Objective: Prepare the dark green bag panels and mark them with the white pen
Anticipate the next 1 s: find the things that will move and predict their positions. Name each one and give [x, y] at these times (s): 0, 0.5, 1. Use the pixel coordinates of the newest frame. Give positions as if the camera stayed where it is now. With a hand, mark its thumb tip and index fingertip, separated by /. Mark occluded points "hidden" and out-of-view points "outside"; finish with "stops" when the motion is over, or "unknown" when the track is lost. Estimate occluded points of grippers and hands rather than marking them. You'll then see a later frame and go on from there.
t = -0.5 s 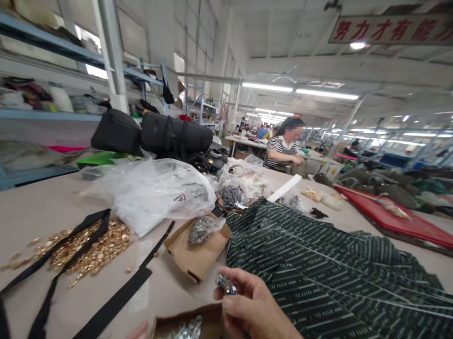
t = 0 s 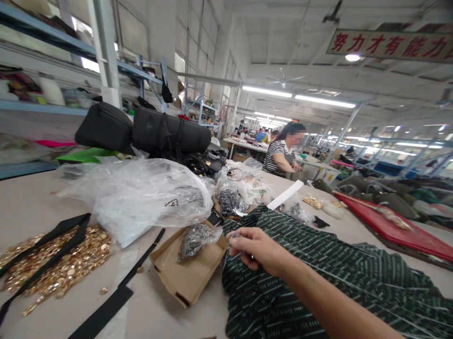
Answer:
stack of dark metal snap buttons: [232, 239] [182, 276] [168, 295]
right hand: [231, 241]/[229, 243] [194, 269]/[190, 253] outside

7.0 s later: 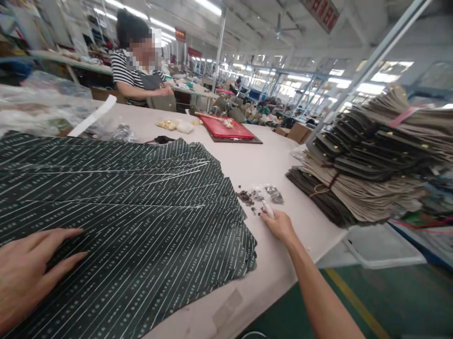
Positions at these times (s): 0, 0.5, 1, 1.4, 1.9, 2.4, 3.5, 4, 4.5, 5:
white pen-shaped tool: [268, 209] [260, 211] [269, 219] [177, 246] [178, 243] [175, 245] [170, 256] [157, 290] outside outside
dark green striped bag panel: [113, 273] [113, 273] [113, 273] [113, 273] [132, 331] [144, 338] outside outside outside outside
right hand: [262, 216]/[261, 214] [260, 218]/[259, 221] [249, 222]/[249, 221] [152, 265]/[159, 262] [154, 260]/[162, 256] [151, 265]/[157, 264] [156, 270]/[151, 267] [156, 286]/[144, 294] [147, 322]/[136, 309] [142, 333]/[137, 320]

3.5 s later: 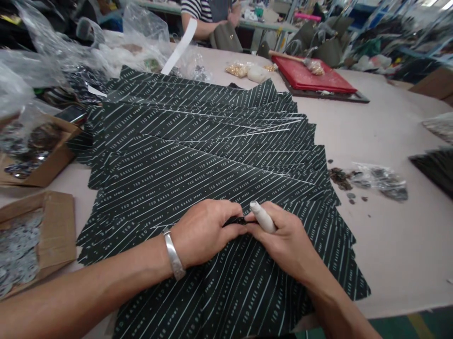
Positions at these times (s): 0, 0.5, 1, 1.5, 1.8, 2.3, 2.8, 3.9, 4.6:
white pen-shaped tool: [264, 218] [258, 249] [269, 318] [268, 335] outside [280, 334] outside outside outside
dark green striped bag panel: [230, 281] [228, 326] hidden hidden hidden hidden hidden hidden hidden
left hand: [246, 229]/[242, 228] [231, 241]/[232, 250] [228, 269]/[236, 267] [220, 284]/[237, 280] [227, 289]/[234, 293] [239, 297]/[233, 307] outside outside outside
right hand: [250, 227]/[245, 222] [255, 244]/[244, 247] [263, 283]/[252, 266] [265, 295]/[256, 278] [268, 306]/[256, 296] [261, 303]/[255, 310] [269, 338]/[253, 316] outside outside

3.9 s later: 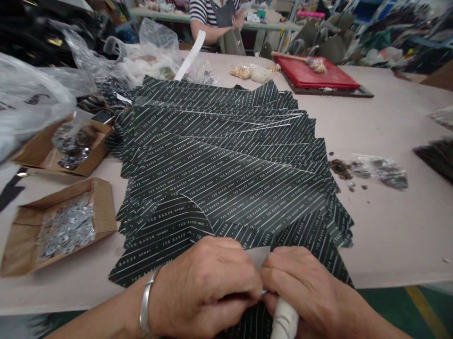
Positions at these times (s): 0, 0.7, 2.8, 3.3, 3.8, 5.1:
white pen-shaped tool: [285, 318] [277, 324] [104, 206] [67, 224] [67, 199] [237, 232]
dark green striped bag panel: [251, 315] [242, 312] hidden hidden [213, 216] [198, 214]
small silver washer: hidden hidden hidden hidden [47, 231] [223, 244]
left hand: [247, 289]/[255, 312] [246, 280]/[246, 288] unknown
right hand: [268, 288]/[265, 298] [266, 286]/[263, 297] [93, 211]/[111, 216] [61, 225]/[80, 223] [41, 224]/[55, 224] [230, 240]/[235, 250]

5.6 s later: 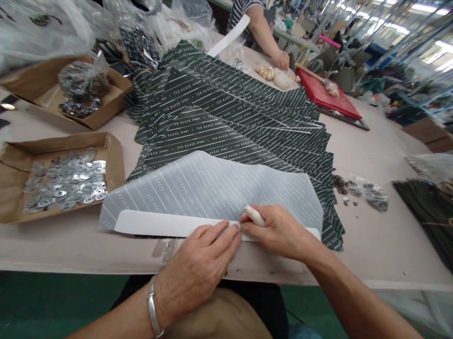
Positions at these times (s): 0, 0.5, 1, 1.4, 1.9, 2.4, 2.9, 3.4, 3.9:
white pen-shaped tool: [256, 217] [289, 226] [288, 234] [312, 228] [293, 221] [276, 219] [272, 220] [282, 224] [268, 249]
dark green striped bag panel: [218, 198] [218, 197] [228, 198] [227, 198] [223, 195] [222, 196] [219, 195] [219, 196] [215, 195]
small silver washer: [240, 229] [239, 230] [241, 229] [242, 229] [243, 228] [240, 229] [239, 229] [238, 230] [232, 223]
left hand: [229, 255]/[243, 237] [230, 251]/[241, 238] [240, 232]/[242, 230] [237, 237]/[244, 230] [238, 249]/[245, 235] [235, 251]/[243, 237] [234, 252]/[242, 238] stops
right hand: [246, 222]/[247, 229] [277, 199]/[275, 206] [264, 226]/[260, 232] [299, 206]/[293, 209] [308, 192]/[299, 199] [298, 189]/[288, 198] [297, 192]/[286, 199] [305, 198]/[291, 205] [245, 236]/[233, 239]

